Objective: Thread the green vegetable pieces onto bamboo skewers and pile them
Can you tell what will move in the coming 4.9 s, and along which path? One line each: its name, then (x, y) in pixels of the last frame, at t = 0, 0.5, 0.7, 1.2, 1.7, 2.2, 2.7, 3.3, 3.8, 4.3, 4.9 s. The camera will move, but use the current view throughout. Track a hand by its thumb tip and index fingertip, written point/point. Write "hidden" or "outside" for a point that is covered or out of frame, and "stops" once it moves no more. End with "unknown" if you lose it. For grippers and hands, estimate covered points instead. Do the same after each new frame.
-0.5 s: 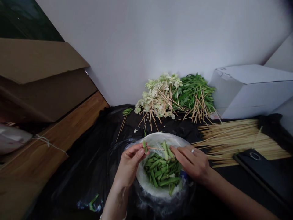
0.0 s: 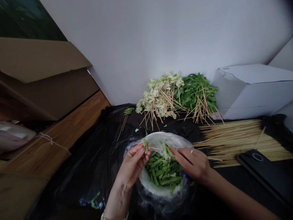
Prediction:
green vegetable piece: (145, 145) (148, 146) (150, 146) (153, 148) (157, 150) (157, 151) (158, 149) (157, 150) (157, 149) (156, 151) (156, 153)
green vegetable piece: hidden hidden hidden hidden hidden hidden (146, 148) (146, 144) (149, 144) (149, 148) (152, 151)
left hand: (146, 148)/(148, 144) (149, 150)/(147, 145) (151, 152)/(148, 147) (154, 153)/(152, 150) (154, 158)/(155, 157) (155, 165)/(160, 165) (144, 153)/(146, 149) (148, 150)/(146, 146) (149, 150)/(147, 147) (149, 152)/(147, 149) (153, 154)/(150, 151)

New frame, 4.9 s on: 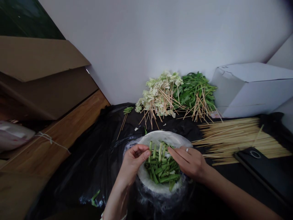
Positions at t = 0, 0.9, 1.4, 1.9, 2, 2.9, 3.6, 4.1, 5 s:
green vegetable piece: (155, 152) (156, 150) (156, 149) (157, 147) (156, 148) (156, 149) (156, 150) (156, 151) (158, 146)
green vegetable piece: (151, 150) (153, 150) (153, 149) (154, 147) (154, 148) (154, 148) (153, 150) (153, 151) (156, 146)
green vegetable piece: hidden hidden hidden (143, 144) (144, 144) (148, 144) (149, 146) (150, 148) (153, 146)
left hand: (152, 152)/(149, 150) (146, 164)/(148, 164) (148, 165)/(153, 166) (144, 149)/(143, 144) (145, 148)/(144, 143) (149, 150)/(147, 145) (151, 151)/(149, 148) (153, 153)/(150, 150) (147, 153)/(147, 152)
right hand: (175, 157)/(169, 149) (176, 155)/(170, 148) stops

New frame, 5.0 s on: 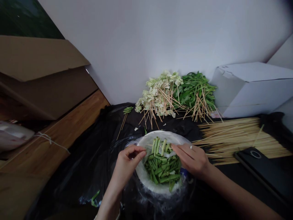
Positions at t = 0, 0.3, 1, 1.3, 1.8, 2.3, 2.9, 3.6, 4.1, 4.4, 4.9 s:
bamboo skewer: (171, 149) (170, 150) (172, 148) (169, 151) (169, 150) (170, 152) (151, 140) (123, 121) (132, 115) (136, 118) (136, 118)
pale green vegetable piece: (164, 147) (163, 149) (165, 147) (162, 150) (162, 150) (161, 151) (136, 136) (115, 108) hidden hidden hidden
green vegetable piece: (158, 146) (157, 148) (160, 145) (157, 149) (156, 149) (156, 150) (131, 134) (113, 105) hidden hidden hidden
green vegetable piece: (156, 146) (154, 148) (157, 145) (154, 148) (154, 149) (153, 150) (128, 134) (112, 103) hidden hidden hidden
green vegetable piece: (153, 146) (152, 148) (155, 145) (152, 148) (152, 149) (151, 149) (126, 133) (111, 101) hidden hidden hidden
green vegetable piece: hidden hidden (144, 148) (142, 148) (145, 147) (149, 147) (124, 132) (110, 98) hidden hidden hidden
left hand: (147, 153)/(147, 152) (147, 161)/(151, 159) (146, 150)/(144, 148) (142, 147)/(141, 144) (146, 148)/(144, 145) (151, 150)/(147, 147) (124, 139)/(126, 131) (126, 119)/(127, 117) (134, 113)/(132, 113) (134, 113)/(133, 114) (148, 132)/(149, 132)
right hand: (178, 154)/(172, 146) (178, 154)/(170, 148) (180, 151)/(172, 146) (178, 154)/(169, 148) (178, 154)/(169, 148) (178, 158)/(169, 151) (179, 151)/(172, 144) (172, 158)/(168, 148) (181, 147)/(176, 139) (203, 129)/(201, 131) (202, 134)/(200, 136)

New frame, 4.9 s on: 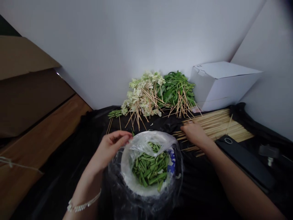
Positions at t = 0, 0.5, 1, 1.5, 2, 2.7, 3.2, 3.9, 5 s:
bamboo skewer: hidden hidden (172, 141) (163, 147) (164, 147) (160, 148) (162, 148) stops
green vegetable piece: hidden hidden hidden hidden hidden hidden hidden (141, 146) (155, 149)
left hand: (131, 137)/(133, 136) (148, 156)/(156, 154) (156, 161)/(159, 153) (152, 163)/(157, 159) (148, 160)/(147, 153) (156, 164)/(158, 164) (152, 161)/(153, 155) (143, 152)/(140, 147) (148, 156)/(149, 155)
right hand: (185, 130)/(184, 132) (184, 128)/(181, 129) (168, 147)/(160, 142) (164, 151)/(156, 145) (162, 151)/(157, 144) (163, 151)/(155, 145) (163, 151)/(156, 143) (163, 151)/(156, 145) (162, 153)/(158, 148)

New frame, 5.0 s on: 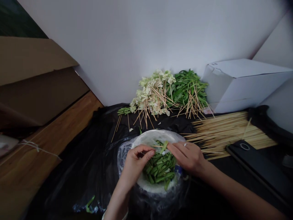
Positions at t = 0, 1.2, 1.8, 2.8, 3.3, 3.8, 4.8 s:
pale green vegetable piece: hidden hidden hidden (149, 144) (148, 143) (150, 144) (158, 149)
left hand: (156, 153)/(157, 153) (148, 164)/(155, 161) (150, 160)/(157, 154) (149, 151)/(151, 147) (149, 149)/(147, 144) (151, 151)/(148, 145) (152, 158)/(156, 158)

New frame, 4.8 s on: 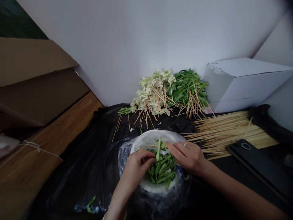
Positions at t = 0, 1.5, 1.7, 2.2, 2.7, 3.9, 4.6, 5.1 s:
green vegetable piece: hidden (149, 144) (149, 145) (152, 145) (155, 147) (157, 146) (156, 146) (155, 148)
green vegetable piece: hidden hidden hidden hidden hidden (145, 143) (150, 143) (153, 145)
left hand: (153, 158)/(156, 158) (150, 150)/(148, 145) (147, 147)/(147, 145) (152, 149)/(150, 147) (156, 150)/(154, 148) (148, 148)/(146, 143) (149, 148)/(149, 144) (153, 150)/(152, 146)

